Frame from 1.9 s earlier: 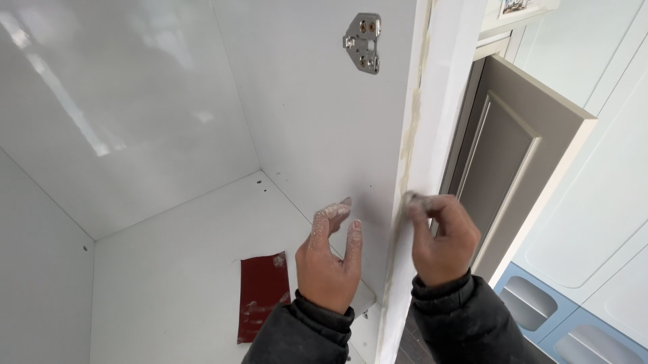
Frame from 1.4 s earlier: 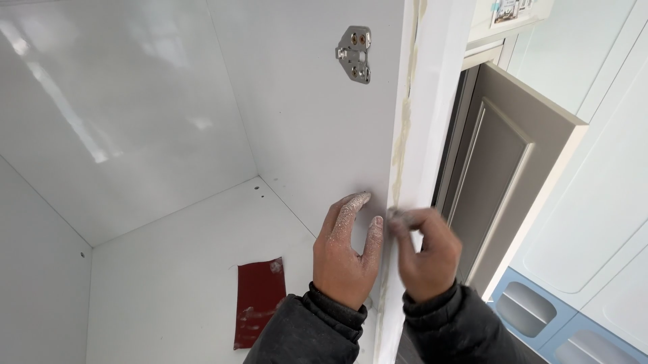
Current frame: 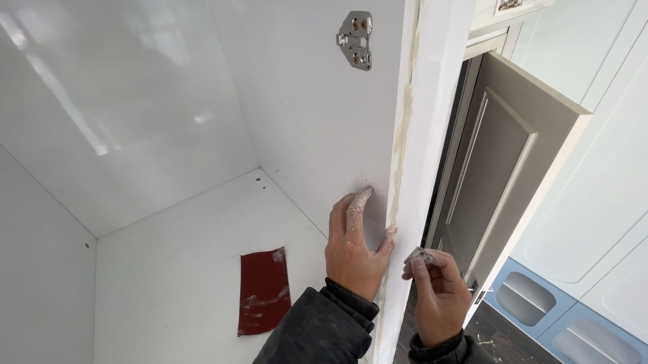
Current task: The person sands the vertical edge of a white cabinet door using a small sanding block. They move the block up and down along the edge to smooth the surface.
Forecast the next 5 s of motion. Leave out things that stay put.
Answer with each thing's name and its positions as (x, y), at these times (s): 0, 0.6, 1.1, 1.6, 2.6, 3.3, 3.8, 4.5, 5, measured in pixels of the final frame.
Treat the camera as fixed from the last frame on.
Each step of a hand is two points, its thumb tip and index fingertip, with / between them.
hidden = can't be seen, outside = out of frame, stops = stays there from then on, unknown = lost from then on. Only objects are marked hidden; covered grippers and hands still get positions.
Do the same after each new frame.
small folded dusty sandpaper: (417, 256) (396, 215) (392, 217) (398, 213) (393, 216) (395, 214) (384, 221) (389, 214) (400, 206)
left hand: (387, 227)/(369, 192) (378, 262)/(356, 235) (375, 266)/(354, 237) stops
right hand: (417, 261)/(415, 261) (398, 221)/(394, 226) (394, 218)/(395, 221) (398, 215)/(405, 216) (397, 214)/(401, 224) (397, 215)/(402, 230) (384, 223)/(394, 234) (399, 208)/(399, 227) (403, 203)/(413, 221)

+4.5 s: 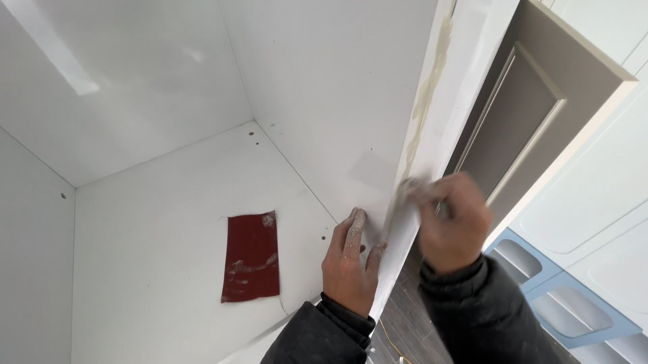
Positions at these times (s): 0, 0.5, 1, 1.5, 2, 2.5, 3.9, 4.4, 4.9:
small folded dusty sandpaper: (410, 187) (423, 178) (407, 186) (413, 179) (416, 166) (417, 182) (413, 188) (416, 178) (437, 140)
right hand: (422, 181)/(420, 203) (427, 175)/(437, 198) (417, 186)/(415, 204) (419, 177)/(422, 195) (416, 165)/(428, 188) (420, 180)/(427, 202) (411, 185)/(424, 207) (420, 180)/(438, 208) (438, 143)/(458, 182)

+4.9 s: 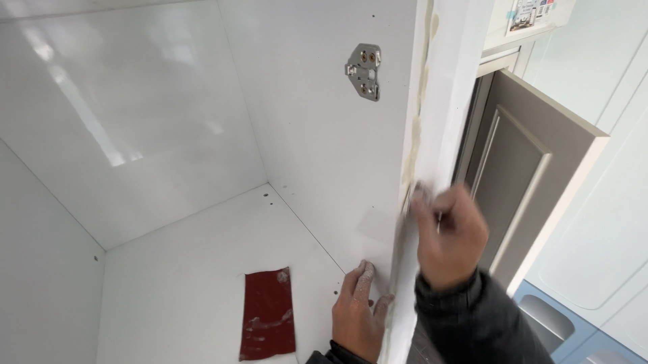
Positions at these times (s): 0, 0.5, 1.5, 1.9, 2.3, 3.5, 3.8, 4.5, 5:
small folded dusty sandpaper: (419, 192) (423, 141) (416, 139) (414, 158) (410, 212) (448, 293) (446, 291) (430, 301) (415, 297)
left hand: (389, 295)/(369, 262) (385, 295)/(366, 263) (383, 296)/(368, 263) (385, 293)/(367, 262) (401, 296)/(372, 266) (405, 222)/(377, 162) (398, 217)/(382, 167) (438, 319)/(431, 283) (411, 310)/(405, 290)
right hand: (420, 194)/(439, 226) (426, 143)/(442, 176) (415, 145)/(435, 165) (410, 169)/(432, 193) (412, 218)/(429, 243) (455, 299)/(462, 311) (454, 296)/(450, 299) (432, 311)/(440, 308) (419, 317)/(428, 306)

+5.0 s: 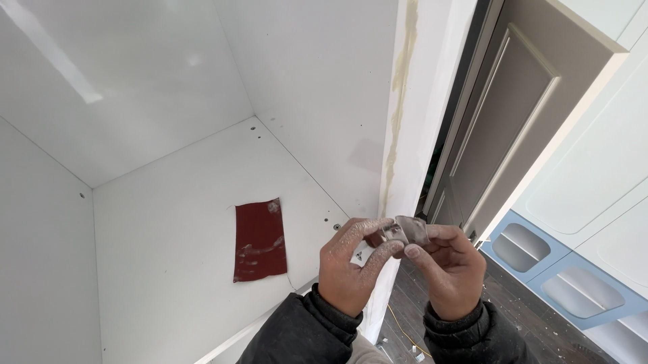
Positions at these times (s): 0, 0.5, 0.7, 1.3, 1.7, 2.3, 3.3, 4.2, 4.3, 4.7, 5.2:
small folded dusty sandpaper: (404, 232) (397, 230) (398, 230) (402, 236) (389, 236) (400, 244) (398, 238) (407, 196) (406, 196) (407, 180) (409, 187)
left hand: (399, 244)/(393, 225) (385, 238)/(377, 209) (386, 240)/(385, 216) (396, 251)/(393, 228) (383, 245)/(366, 238) (396, 260)/(392, 234) (384, 245)/(385, 231) (362, 222)/(358, 211) (363, 222)/(358, 210) (362, 221)/(357, 205) (361, 224)/(361, 204)
right hand: (408, 250)/(417, 239) (415, 241)/(412, 222) (412, 243)/(413, 214) (416, 237)/(405, 212) (408, 242)/(409, 222) (409, 243)/(407, 214) (396, 245)/(396, 227) (387, 183)/(397, 191) (385, 188)/(393, 194) (386, 178)/(405, 177) (393, 177)/(411, 196)

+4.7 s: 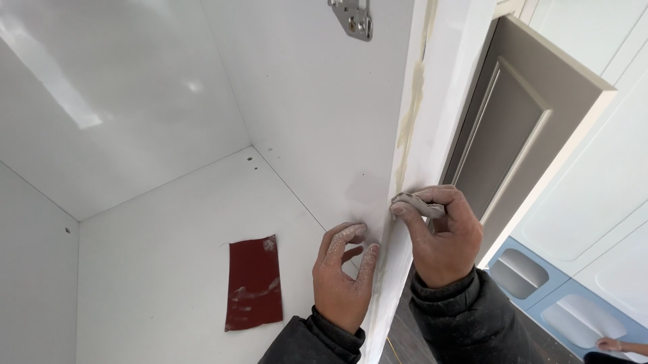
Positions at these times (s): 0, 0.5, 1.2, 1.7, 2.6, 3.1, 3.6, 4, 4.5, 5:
small folded dusty sandpaper: (417, 205) (420, 212) (417, 215) (415, 204) (432, 183) (454, 163) (431, 190) (432, 186) (436, 164) (440, 162)
left hand: (373, 246)/(367, 230) (371, 249)/(371, 228) (368, 252)/(370, 227) (363, 252)/(370, 228) (379, 232)/(361, 188) (393, 232)/(385, 186) (384, 213)/(368, 164) (386, 217)/(373, 167) (384, 222)/(373, 168) (382, 219)/(375, 172)
right hand: (396, 203)/(415, 202) (403, 201)/(422, 221) (400, 207)/(429, 232) (400, 198)/(422, 214) (416, 180)/(441, 202) (432, 157)/(459, 174) (409, 188)/(432, 201) (409, 186)/(435, 200) (412, 172)/(435, 174) (418, 175)/(440, 170)

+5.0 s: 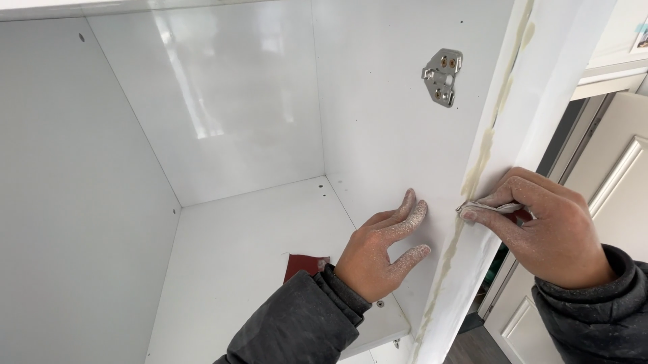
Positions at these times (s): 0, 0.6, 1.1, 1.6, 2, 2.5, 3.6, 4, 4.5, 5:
small folded dusty sandpaper: (487, 207) (484, 222) (489, 220) (481, 227) (486, 207) (483, 213) (468, 258) (466, 251) (451, 291) (445, 306)
left hand: (424, 249)/(425, 206) (423, 248)/(428, 207) (421, 243)/(424, 204) (416, 252)/(427, 210) (421, 254)/(431, 213) (410, 252)/(432, 220) (404, 254)/(431, 224) (408, 257)/(431, 224) (404, 258)/(431, 225) (402, 257)/(428, 226)
right hand: (465, 215)/(486, 215) (460, 224)/(494, 238) (465, 215)/(500, 238) (459, 216)/(490, 246) (466, 196)/(494, 225) (465, 203)/(493, 230) (449, 250)/(472, 276) (450, 242)/(473, 265) (441, 283)/(458, 308) (430, 296)/(446, 318)

